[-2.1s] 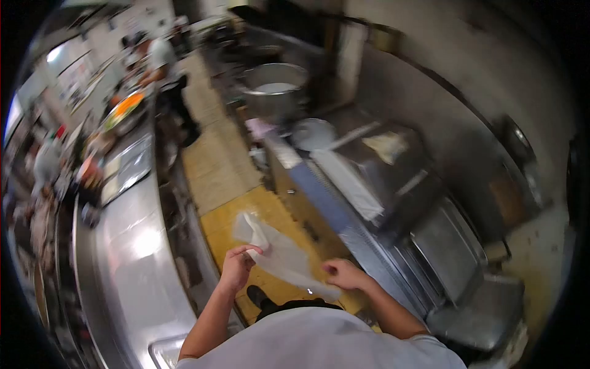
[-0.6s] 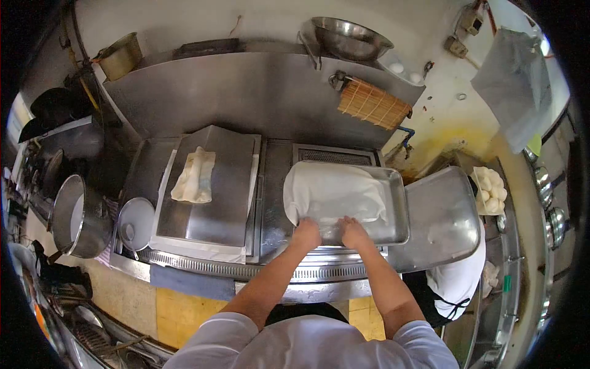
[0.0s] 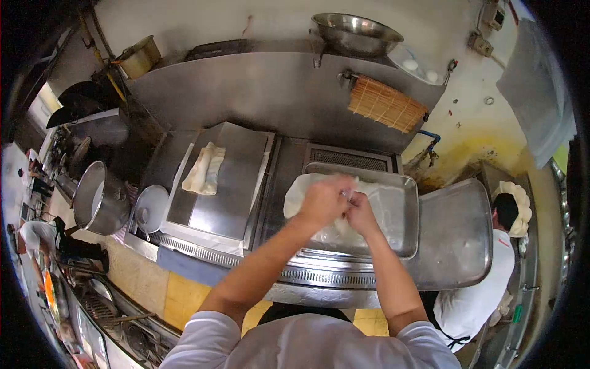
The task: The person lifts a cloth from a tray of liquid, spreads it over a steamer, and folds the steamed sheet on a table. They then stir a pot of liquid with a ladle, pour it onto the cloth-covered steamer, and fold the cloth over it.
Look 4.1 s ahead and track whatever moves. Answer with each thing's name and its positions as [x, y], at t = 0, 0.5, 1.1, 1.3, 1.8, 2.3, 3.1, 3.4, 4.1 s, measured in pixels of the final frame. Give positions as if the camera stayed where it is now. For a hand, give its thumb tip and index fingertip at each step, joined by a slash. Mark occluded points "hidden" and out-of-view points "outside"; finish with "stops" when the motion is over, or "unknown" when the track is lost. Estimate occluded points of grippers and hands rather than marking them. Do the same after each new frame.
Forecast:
thin white cloth: [334, 214] [342, 213] [320, 203] [343, 226] [338, 223] [330, 217] [328, 211] [338, 233] [348, 231]
left hand: [342, 190]/[352, 182] [324, 198]/[339, 185] [287, 175]/[296, 161] [326, 201]/[340, 191] [337, 202]/[349, 192] [313, 195]/[323, 183] [307, 176]/[316, 161] [329, 204]/[341, 193] [348, 213]/[344, 196]
right hand: [340, 205]/[335, 204] [331, 208]/[324, 201] [363, 213]/[357, 207] [344, 204]/[337, 196] [337, 209]/[330, 199] [343, 213]/[338, 207] [351, 212]/[347, 208] [336, 204]/[330, 195] [370, 208]/[368, 205]

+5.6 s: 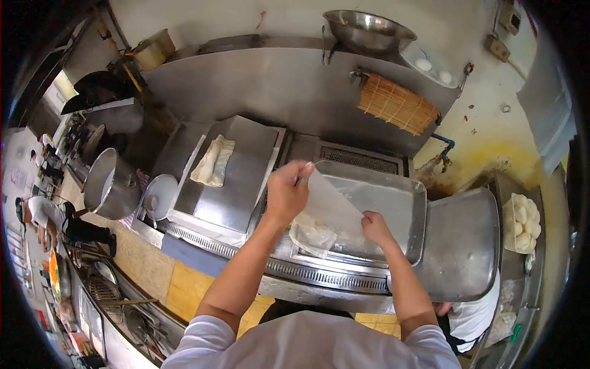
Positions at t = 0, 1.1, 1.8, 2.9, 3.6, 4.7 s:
thin white cloth: [325, 214] [328, 239] [322, 235] [320, 241] [330, 223] [345, 229]
left hand: [307, 178]/[316, 167] [323, 206]/[337, 197] [297, 208]/[301, 203] [339, 210]/[342, 194] [354, 157]/[349, 153] [350, 181]/[359, 172]
right hand: [364, 218]/[359, 216] [332, 206]/[322, 200] [357, 228]/[356, 222] [345, 195]/[343, 191] [361, 194]/[356, 181] [356, 200]/[350, 199]

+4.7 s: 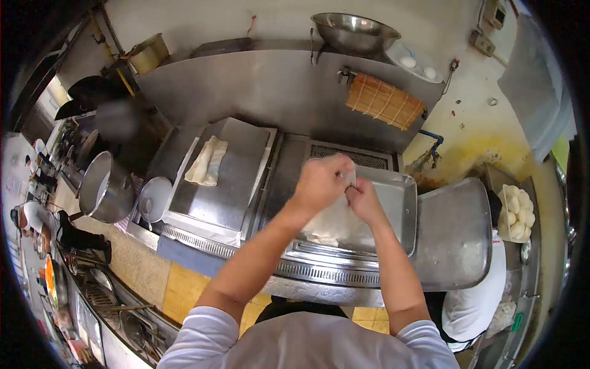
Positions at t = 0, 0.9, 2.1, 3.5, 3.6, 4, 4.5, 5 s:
thin white cloth: [336, 220] [325, 223] [299, 199] [354, 201] [353, 199] [353, 197] [356, 201] [361, 205]
left hand: [339, 171]/[347, 163] [309, 186]/[318, 177] [251, 159]/[261, 142] [275, 163]/[274, 163] [292, 153]/[291, 152] [322, 221]/[327, 208] [310, 223]/[310, 221] [307, 222]/[310, 216]
right hand: [346, 192]/[341, 191] [342, 195]/[335, 183] [351, 213]/[347, 209] [453, 204]/[451, 205] [433, 187]/[430, 190] [382, 220]/[381, 210] [399, 238]/[400, 238] [402, 237]/[402, 234]

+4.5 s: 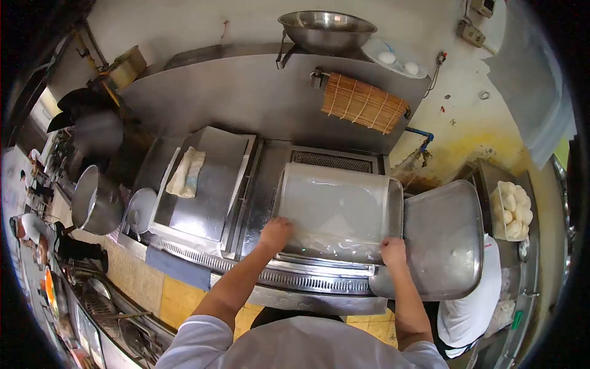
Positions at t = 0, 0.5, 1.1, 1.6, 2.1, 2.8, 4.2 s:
thin white cloth: [334, 209] [337, 214] [328, 213] [263, 243] [263, 243] hidden hidden
left hand: [288, 232]/[288, 230] [285, 231]/[287, 225] [283, 236]/[288, 230] [203, 300]/[200, 297] [132, 337]/[130, 336] [119, 362]/[120, 367] outside
right hand: [383, 245]/[385, 245] [386, 245]/[385, 242] [349, 258]/[347, 258] [244, 273]/[247, 271] [124, 332]/[125, 329] [114, 355]/[115, 352] outside

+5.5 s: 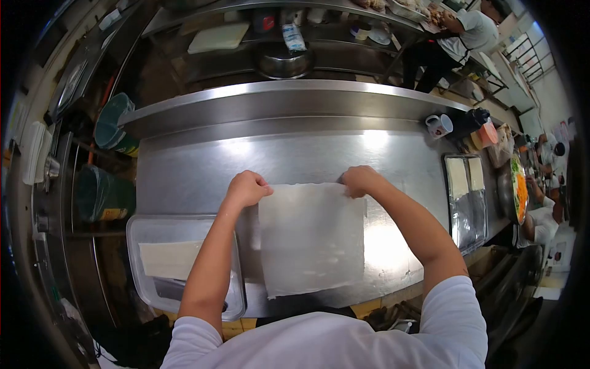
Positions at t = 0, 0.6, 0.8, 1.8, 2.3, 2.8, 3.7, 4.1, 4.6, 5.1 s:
translucent steamed rice sheet: [312, 238] [316, 246] [321, 260] [313, 265] [310, 261] [312, 263] [315, 266] [323, 288] [319, 301] [315, 295]
left hand: [269, 192]/[264, 191] [268, 201]/[263, 199] [260, 233]/[259, 230] [260, 246]/[259, 241] [270, 236]/[263, 229] [274, 240]/[267, 237] [273, 244]/[269, 239] [269, 280]/[265, 274] [270, 318]/[270, 311] [260, 294]/[255, 286]
right hand: [353, 192]/[348, 189] [364, 198]/[365, 197] [374, 222]/[374, 220] [301, 254]/[315, 229] [316, 248]/[331, 226] [284, 232]/[283, 219] [365, 232]/[362, 231] [379, 261]/[379, 257] [365, 304]/[362, 296] [272, 282]/[272, 276]

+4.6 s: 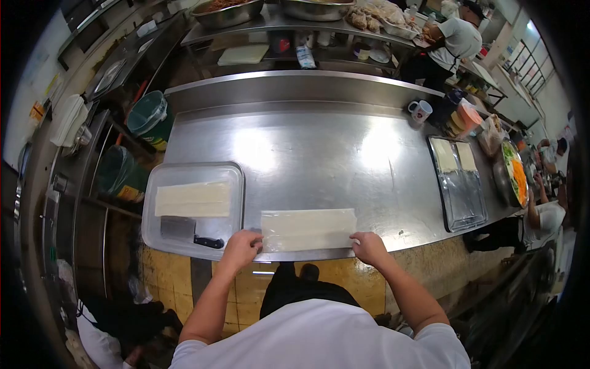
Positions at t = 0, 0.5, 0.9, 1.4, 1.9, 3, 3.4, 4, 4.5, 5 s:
translucent steamed rice sheet: [308, 230] [307, 230] [309, 230] [316, 230] [381, 231] [186, 199] [186, 197] [192, 199] stops
left hand: [260, 243]/[261, 237] [255, 220]/[252, 212] [271, 225]/[267, 224] [277, 215]/[272, 221] [395, 207]/[385, 207] [148, 188]/[150, 192] [149, 183]/[151, 186] [156, 196]/[152, 196] [153, 196]/[150, 192] [242, 249]/[242, 237]
right hand: [354, 244]/[352, 238] [267, 215]/[269, 210] [277, 218]/[277, 212] [334, 243]/[334, 238] [373, 236]/[370, 231] [210, 191]/[209, 189] [209, 188]/[209, 186] [214, 191]/[225, 183] [232, 200]/[241, 190] [267, 248]/[275, 240]

